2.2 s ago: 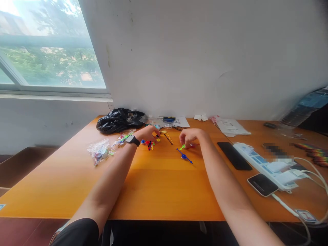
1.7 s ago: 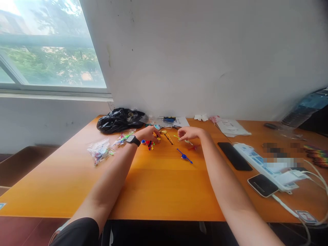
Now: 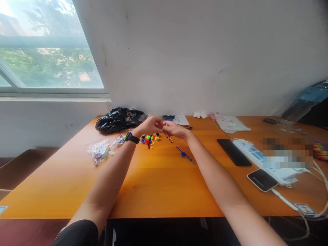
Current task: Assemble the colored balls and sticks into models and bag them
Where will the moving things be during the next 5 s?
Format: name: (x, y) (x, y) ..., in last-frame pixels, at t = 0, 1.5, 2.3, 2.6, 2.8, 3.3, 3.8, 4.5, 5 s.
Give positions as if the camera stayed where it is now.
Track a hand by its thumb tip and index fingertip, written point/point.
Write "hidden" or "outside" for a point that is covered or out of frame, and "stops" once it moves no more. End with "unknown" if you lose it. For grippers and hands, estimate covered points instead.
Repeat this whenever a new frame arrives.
blue plastic stick: (184, 154) (184, 154) (183, 153) (180, 150) (179, 147) (172, 140) (166, 124) (170, 126) (177, 136)
left hand: (164, 132)/(162, 130) (154, 139)/(158, 140) (158, 145)/(159, 137) (157, 142)/(159, 137) (157, 139)/(158, 136) (154, 137)/(158, 137) (165, 123)/(165, 125) (163, 134)/(165, 132) (164, 137)/(163, 135)
right hand: (161, 131)/(162, 129) (175, 143)/(180, 141) (180, 157)/(180, 150) (177, 154)/(179, 146) (180, 156)/(181, 147) (173, 144)/(172, 140) (168, 129)/(168, 125) (169, 130)/(170, 129) (179, 135)/(180, 133)

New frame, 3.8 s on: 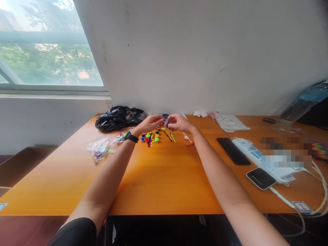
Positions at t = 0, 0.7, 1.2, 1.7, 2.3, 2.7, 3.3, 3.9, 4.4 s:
blue plastic stick: (167, 122) (170, 124) (177, 135) (177, 135) (177, 135) (177, 135) (177, 135) (177, 135) hidden
white plastic stick: (187, 137) (187, 137) (187, 137) (187, 137) (186, 134) (178, 127) (171, 121) (168, 123) (174, 134)
left hand: (165, 121)/(165, 123) (163, 132)/(165, 131) (164, 135)/(163, 134) (163, 136)/(165, 134) (158, 130)/(164, 133) (165, 128)/(168, 128) (173, 124)/(169, 120) (170, 130)/(166, 127) (167, 144)/(168, 142)
right hand: (168, 127)/(168, 124) (169, 129)/(170, 128) (179, 133)/(180, 131) (184, 139)/(186, 137) (185, 134)/(185, 134) (175, 126)/(177, 127) (169, 122)/(171, 121) (166, 124)/(168, 125) (174, 133)/(173, 130)

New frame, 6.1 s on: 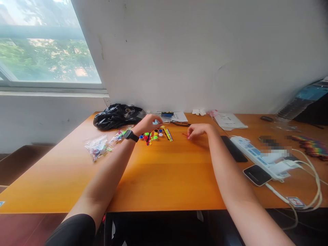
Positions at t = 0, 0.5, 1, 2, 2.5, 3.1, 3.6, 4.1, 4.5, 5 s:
red plastic stick: (188, 136) (168, 115) (168, 113) (174, 134) (171, 134) hidden hidden hidden hidden hidden
left hand: (161, 125)/(162, 124) (170, 119)/(169, 116) (169, 116)/(169, 114) (165, 144)/(166, 144) (161, 142)/(164, 142) (161, 138)/(161, 137) (135, 122)/(134, 121) (119, 127)/(117, 126) (129, 133)/(121, 130) (130, 131)/(127, 125)
right hand: (189, 142)/(190, 138) (165, 115)/(169, 115) (166, 114)/(166, 113) (170, 134)/(170, 131) (169, 138)/(169, 131) (168, 135)/(167, 133) (163, 134)/(163, 132) (168, 132)/(166, 131) (164, 131)/(163, 131) (159, 125)/(159, 125)

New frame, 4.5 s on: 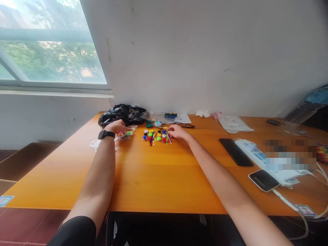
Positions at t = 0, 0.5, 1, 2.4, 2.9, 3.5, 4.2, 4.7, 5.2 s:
clear plastic bag of parts: (125, 134) (128, 131) (164, 120) (185, 136) (187, 137) (175, 105) (139, 113) (153, 114) (155, 117)
blue plastic stick: hidden hidden hidden hidden (190, 151) (190, 151) (181, 146) (186, 143) (186, 140)
left hand: (132, 133)/(125, 130) (134, 131)/(132, 126) (166, 125)/(167, 117) (180, 137)/(178, 135) (181, 128)/(182, 128) (168, 116)/(166, 116) (147, 112)/(148, 115) (149, 111)/(147, 112) (152, 108)/(149, 105)
right hand: (168, 132)/(166, 132) (163, 126)/(163, 126) (169, 109)/(166, 107) (190, 142)/(185, 140) (190, 126)/(190, 128) (193, 102)/(194, 104) (173, 159)/(179, 151) (190, 151)/(188, 143) (189, 143)/(187, 137)

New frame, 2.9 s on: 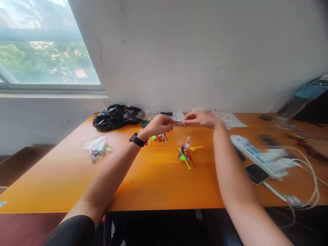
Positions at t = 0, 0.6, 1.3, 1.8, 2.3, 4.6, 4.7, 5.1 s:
clear plastic bag of parts: (180, 135) (168, 104) (134, 113) (147, 113) (150, 116) stops
blue plastic stick: (183, 150) (183, 150) (174, 143) (180, 140) (180, 138) (174, 133) stops
green plastic stick: (184, 159) (184, 159) (184, 159) (184, 159) (184, 159) (193, 147) (193, 146) (190, 143)
left hand: (174, 126)/(176, 126) (162, 115)/(161, 114) (142, 111)/(143, 114) (143, 111)/(142, 112) (146, 107)/(143, 104) (166, 136)/(168, 131) (167, 135)/(168, 130) (167, 134)/(168, 128)
right hand: (183, 124)/(184, 125) (186, 100)/(187, 102) (168, 157)/(174, 149) (185, 149)/(183, 140) (184, 141)/(182, 135) (188, 145)/(190, 140) unknown

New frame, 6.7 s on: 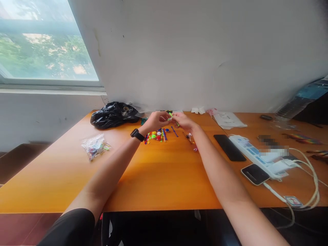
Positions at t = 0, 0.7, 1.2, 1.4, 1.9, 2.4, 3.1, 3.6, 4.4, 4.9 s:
green plastic stick: (171, 116) (175, 131) stops
black plastic stick: (188, 138) (188, 137) (188, 137) (187, 134) (172, 113) (170, 114) (168, 121) (171, 126) (174, 131) (175, 132)
left hand: (170, 123)/(171, 121) (170, 135)/(170, 137) (169, 135)/(170, 133) (169, 135)/(170, 130) (174, 114)/(172, 112) (171, 118)/(173, 116) (168, 124)/(169, 124) (175, 140)/(173, 139) (170, 140)/(171, 136) (169, 139)/(169, 137)
right hand: (169, 118)/(172, 121) (178, 132)/(178, 130) (187, 138)/(188, 136) (189, 135)/(187, 134) (172, 115)/(173, 112) (169, 114)/(169, 114) (164, 121)/(170, 122) (174, 129)/(175, 127) (178, 132)/(175, 128) unknown

